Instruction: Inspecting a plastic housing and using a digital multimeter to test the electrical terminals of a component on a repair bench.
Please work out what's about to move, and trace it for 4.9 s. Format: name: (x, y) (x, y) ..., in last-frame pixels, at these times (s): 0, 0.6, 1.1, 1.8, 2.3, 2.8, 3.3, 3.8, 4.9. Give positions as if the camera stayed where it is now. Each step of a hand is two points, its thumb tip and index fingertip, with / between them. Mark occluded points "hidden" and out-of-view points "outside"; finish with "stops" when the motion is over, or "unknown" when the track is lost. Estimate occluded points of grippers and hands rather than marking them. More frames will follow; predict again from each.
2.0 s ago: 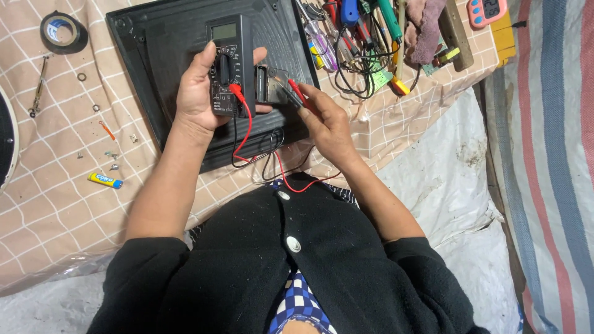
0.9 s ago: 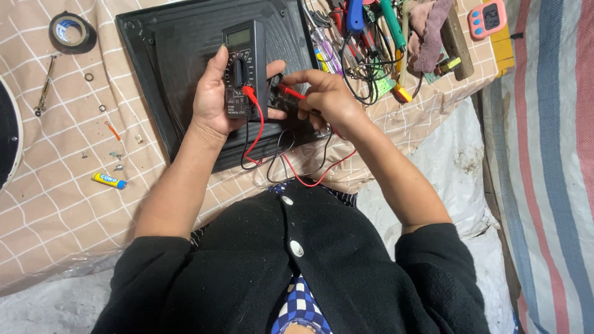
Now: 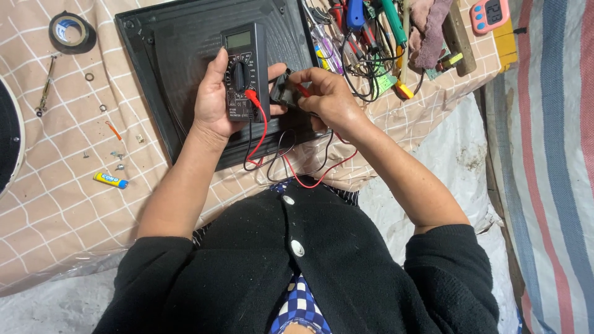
black digital multimeter: (245, 72) (244, 74) (246, 77) (221, 72) (227, 74) (228, 74) (228, 75) (229, 74) (218, 67)
left hand: (221, 52)/(264, 62) (221, 54)/(268, 61) (227, 54)/(267, 59) (220, 67)/(216, 56) (225, 71)/(213, 44) (225, 72)/(213, 43) (224, 71)/(208, 45) (225, 71)/(200, 49) (284, 109)/(289, 65)

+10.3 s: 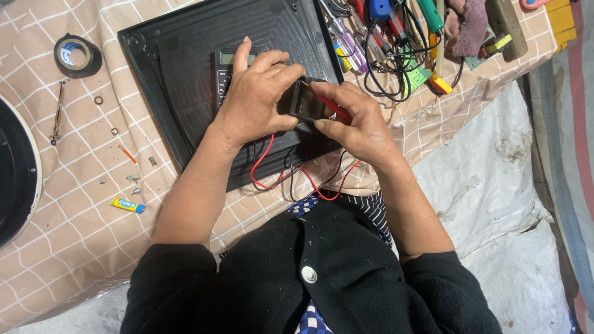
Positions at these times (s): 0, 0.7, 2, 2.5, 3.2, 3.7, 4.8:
small black clock movement: (307, 100) (307, 99) (308, 99) (310, 100) (309, 98) (307, 112) (309, 110)
red and black test probes: (332, 109) (331, 106) (333, 105) (333, 106) (336, 110) (341, 121) (341, 119)
left hand: (294, 115)/(298, 75) (296, 112)/(301, 73) (295, 111)/(299, 75) (297, 112)/(300, 76) (296, 114)/(301, 72) (301, 138)/(305, 82) (309, 141)/(309, 85)
right hand: (318, 123)/(313, 85) (317, 123)/(312, 83) (316, 124)/(316, 80) (318, 123)/(315, 82) (321, 127)/(317, 82) (327, 146)/(323, 93) (326, 141)/(320, 93)

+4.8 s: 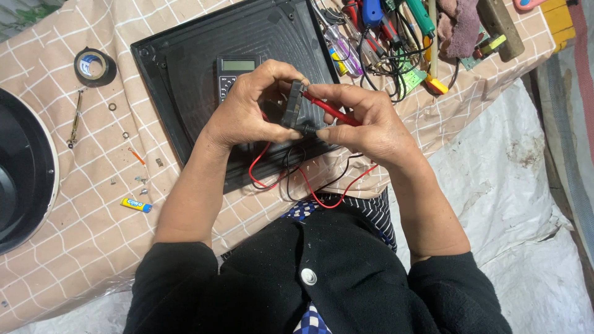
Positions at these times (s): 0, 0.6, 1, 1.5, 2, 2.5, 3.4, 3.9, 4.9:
small black clock movement: (302, 107) (302, 102) (302, 102) (300, 103) (293, 100) (289, 98) (291, 100) (293, 101) (296, 104)
red and black test probes: (332, 114) (331, 110) (330, 113) (330, 114) (324, 110) (320, 108) (323, 109) stops
left hand: (302, 137)/(300, 83) (301, 134)/(302, 73) (303, 130)/(304, 75) (298, 133)/(299, 74) (288, 133)/(292, 73) (282, 130)/(285, 71) (288, 132)/(291, 75) (288, 133)/(291, 74) (292, 135)/(294, 76)
right hand: (318, 136)/(312, 90) (319, 131)/(317, 84) (318, 132)/(311, 93) (315, 134)/(311, 98) (308, 131)/(305, 97) (303, 126)/(299, 94) (306, 129)/(303, 95) (307, 128)/(305, 95) (310, 131)/(308, 99)

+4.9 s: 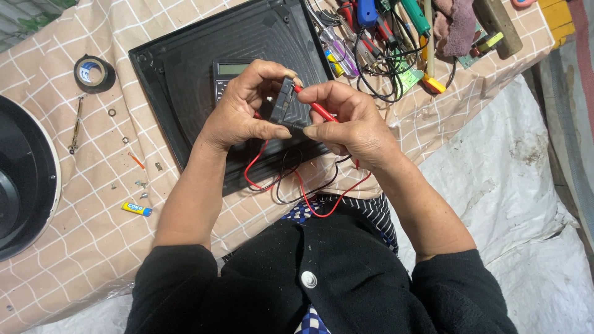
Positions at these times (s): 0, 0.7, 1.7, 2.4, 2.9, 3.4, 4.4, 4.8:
small black clock movement: (291, 105) (288, 104) (243, 65) (212, 55) (215, 57) (215, 56) (219, 56) (220, 56)
red and black test probes: (320, 111) (318, 110) (280, 78) (244, 65) (248, 67) (248, 66) (252, 66) (253, 66)
left hand: (287, 136)/(287, 77) (286, 135)/(285, 75) (246, 91)/(251, 36) (193, 44)/(217, 18) (202, 43)/(222, 27) (201, 43)/(222, 26) (205, 46)/(224, 25) (207, 46)/(224, 28)
right hand: (305, 131)/(302, 100) (303, 129)/(300, 98) (263, 95)/(263, 65) (228, 85)/(223, 50) (232, 83)/(228, 54) (233, 83)/(230, 53) (238, 85)/(232, 52) (239, 84)/(233, 54)

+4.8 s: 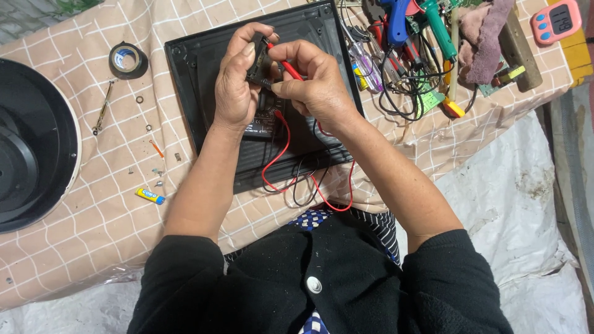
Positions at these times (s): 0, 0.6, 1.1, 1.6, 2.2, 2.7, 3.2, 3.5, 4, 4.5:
red and black test probes: (291, 72) (293, 74) (295, 74) (295, 75) (288, 74) (275, 85) (285, 75) (283, 77) (291, 73) (295, 75)
right hand: (274, 88)/(273, 58) (276, 89)/(276, 60) (278, 89)/(278, 61) (278, 90)/(279, 61) (278, 90)/(278, 49) (278, 93)/(268, 70) (285, 82)/(282, 67) (282, 89)/(279, 67) (282, 90)/(280, 48) (283, 86)/(283, 62)

